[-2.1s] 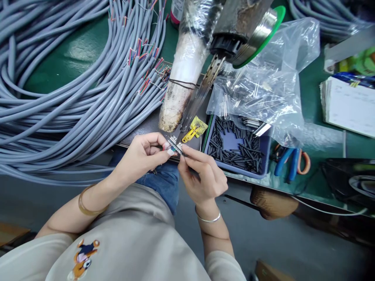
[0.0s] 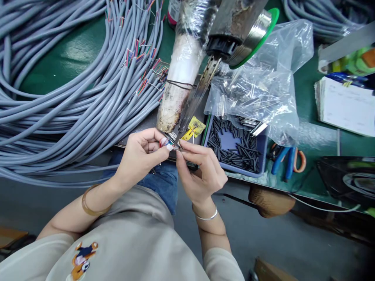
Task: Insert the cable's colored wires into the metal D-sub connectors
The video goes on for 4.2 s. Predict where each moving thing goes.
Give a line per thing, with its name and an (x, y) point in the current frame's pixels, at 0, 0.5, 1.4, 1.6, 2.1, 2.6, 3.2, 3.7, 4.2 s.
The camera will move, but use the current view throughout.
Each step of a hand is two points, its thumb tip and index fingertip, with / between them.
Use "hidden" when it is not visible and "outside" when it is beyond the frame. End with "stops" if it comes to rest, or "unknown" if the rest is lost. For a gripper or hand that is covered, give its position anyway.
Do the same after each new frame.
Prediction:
grey cable with metal D-sub connector: (171, 142) (169, 145) (169, 141) (168, 142) (175, 167) (172, 166) (171, 162) (170, 161) (168, 147)
thin silver solder wire: hidden hidden (194, 139) (195, 142) (225, 148) (198, 152) (206, 154) (196, 149) (190, 144)
left hand: (183, 152)/(165, 150) (182, 155)/(166, 153) (175, 151)/(165, 149) (174, 152)/(163, 150) (175, 176)/(169, 177) (166, 183)/(164, 167) (162, 175)/(163, 168) (170, 174)/(161, 170) (166, 157)/(161, 157)
right hand: (177, 152)/(178, 157) (177, 154)/(176, 161) (174, 152)/(173, 156) (172, 154)/(171, 160) (202, 184)/(197, 173) (181, 173)/(177, 164) (230, 191)/(233, 174) (179, 170)/(176, 177) (175, 158)/(174, 164)

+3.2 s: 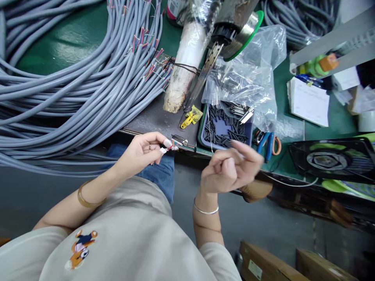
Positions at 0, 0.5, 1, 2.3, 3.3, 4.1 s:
grey cable with metal D-sub connector: (177, 142) (176, 141) (174, 128) (178, 130) (177, 124) (183, 142)
thin silver solder wire: (210, 129) (199, 128) (193, 125) hidden (196, 116) (203, 119)
left hand: (169, 154)/(169, 148) (177, 152)/(168, 150) (172, 138)/(167, 139) (174, 136)/(170, 139) (175, 130)/(170, 132) (170, 146)/(171, 144)
right hand: (230, 157)/(233, 142) (183, 149)/(182, 153) (180, 139)/(179, 143) unknown

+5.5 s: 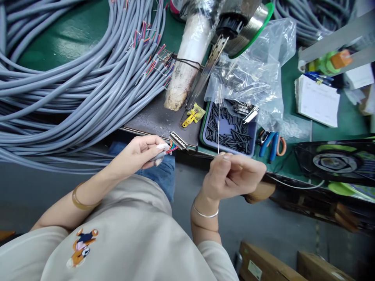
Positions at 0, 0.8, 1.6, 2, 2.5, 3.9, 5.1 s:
grey cable with metal D-sub connector: (176, 143) (182, 144) (177, 142) (184, 142) (182, 143) (178, 138) (181, 122)
thin silver solder wire: (219, 129) (203, 132) (226, 104) (207, 125) (202, 128) (196, 125) hidden
left hand: (173, 150)/(165, 153) (168, 153)/(170, 152) (171, 153)/(162, 150) (175, 150)/(171, 149) (173, 152)/(172, 146) (171, 145)/(170, 150) (170, 125)/(172, 129)
right hand: (215, 157)/(211, 158) (180, 155)/(176, 161) (237, 130)/(234, 129) (195, 146)/(190, 148) (183, 151)/(178, 150) (182, 151)/(179, 146) (184, 133)/(187, 136)

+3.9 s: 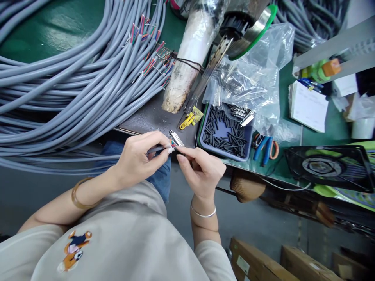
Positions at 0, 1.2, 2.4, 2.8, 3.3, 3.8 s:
grey cable with metal D-sub connector: (175, 141) (180, 123) (176, 127) (177, 124) (176, 123) (175, 129)
thin silver solder wire: (195, 129) hidden (214, 133) (208, 131) (201, 128) (195, 126)
left hand: (168, 148)/(167, 153) (167, 127)/(169, 132) (165, 134)/(166, 139) (166, 130)/(167, 134) (168, 129)/(168, 133) (165, 135)/(168, 140)
right hand: (179, 155)/(176, 150) (182, 136)/(184, 140) (213, 151)/(237, 143) (182, 138)/(184, 140) (179, 138)/(181, 141) (179, 143)/(180, 149)

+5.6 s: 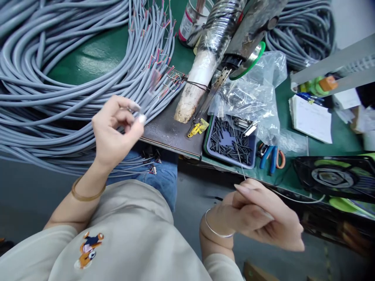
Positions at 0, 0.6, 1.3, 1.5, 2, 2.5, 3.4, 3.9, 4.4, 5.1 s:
grey cable with loose colored wires: (142, 111) (179, 153) (183, 154) (183, 154) stops
thin silver solder wire: hidden (205, 142) (208, 134) stops
left hand: (147, 124)/(144, 120) (186, 159)/(178, 154) (187, 160)/(183, 158) (188, 159)/(183, 157) (187, 152)/(177, 155) (184, 158)/(181, 157) (186, 155)/(180, 151) (183, 156)/(180, 153) stops

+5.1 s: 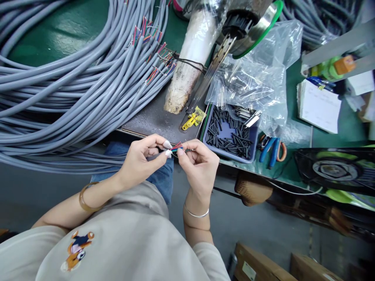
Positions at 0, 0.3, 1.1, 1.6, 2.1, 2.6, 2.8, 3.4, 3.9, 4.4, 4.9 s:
grey cable with loose colored wires: (171, 149) (171, 156) (163, 158) (164, 157) (165, 158) (167, 154) (167, 155) (164, 156) (163, 152) (162, 149) (161, 149)
thin silver solder wire: (202, 125) (200, 125) (198, 134) (197, 133) (202, 133) (194, 128) (195, 128) (197, 132) (193, 136) (192, 135) (187, 137)
left hand: (173, 153)/(169, 150) (172, 157)/(167, 156) (165, 159)/(159, 158) (167, 158)/(160, 157) (170, 162)/(161, 159) (172, 156)/(169, 161) (170, 156)/(169, 162) (170, 160)/(164, 164) (169, 152)/(161, 156) (169, 149)/(158, 155) (168, 148)/(159, 154)
right hand: (178, 149)/(177, 152) (176, 152)/(174, 154) (171, 162)/(166, 163) (171, 160)/(168, 163) (169, 160)/(167, 160) (172, 154)/(171, 158) (172, 155)/(172, 161) (173, 158)/(169, 162) (173, 162)/(170, 153) (184, 160)/(188, 159) (174, 165)/(177, 166)

